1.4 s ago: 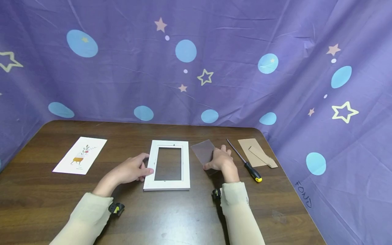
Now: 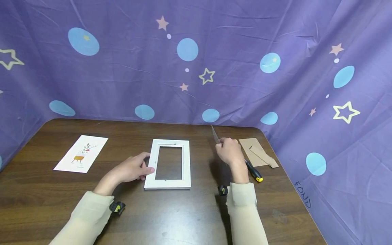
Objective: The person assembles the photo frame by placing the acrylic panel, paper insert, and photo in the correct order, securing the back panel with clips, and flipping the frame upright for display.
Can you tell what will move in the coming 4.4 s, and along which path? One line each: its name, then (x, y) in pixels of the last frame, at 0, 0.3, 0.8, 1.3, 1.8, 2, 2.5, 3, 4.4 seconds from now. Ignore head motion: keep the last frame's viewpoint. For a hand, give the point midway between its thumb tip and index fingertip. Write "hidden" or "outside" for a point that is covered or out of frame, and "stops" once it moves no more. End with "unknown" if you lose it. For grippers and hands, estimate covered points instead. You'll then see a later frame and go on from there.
clear acrylic panel: (218, 142) (221, 145) (210, 142) (189, 144) (176, 152) (173, 155) (171, 157) (170, 158) (170, 162)
right hand: (215, 143) (223, 144) (212, 142) (190, 147) (180, 153) (177, 155) stops

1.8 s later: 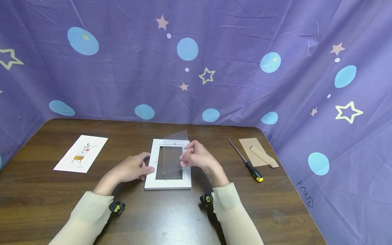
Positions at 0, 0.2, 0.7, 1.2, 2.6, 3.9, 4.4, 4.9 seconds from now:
clear acrylic panel: (176, 152) (173, 155) (171, 157) (170, 158) (170, 162) stops
right hand: (180, 153) (177, 155) (175, 157) (174, 159) (175, 157) (175, 158) (175, 158) (172, 160)

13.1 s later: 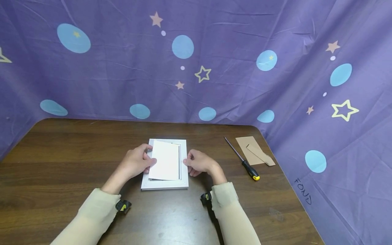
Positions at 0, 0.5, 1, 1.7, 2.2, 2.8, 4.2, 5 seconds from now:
left hand: (150, 154) (152, 158) (153, 158) (153, 160) (153, 160) (153, 156) (143, 163) (143, 166)

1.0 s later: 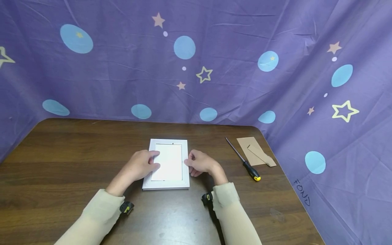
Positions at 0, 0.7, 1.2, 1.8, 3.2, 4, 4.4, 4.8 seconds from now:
left hand: (155, 158) (154, 160) (154, 160) (154, 156) (145, 163) stops
right hand: (182, 162) (183, 162) (182, 162) (182, 162) (183, 162) (183, 162) (195, 149) (229, 139)

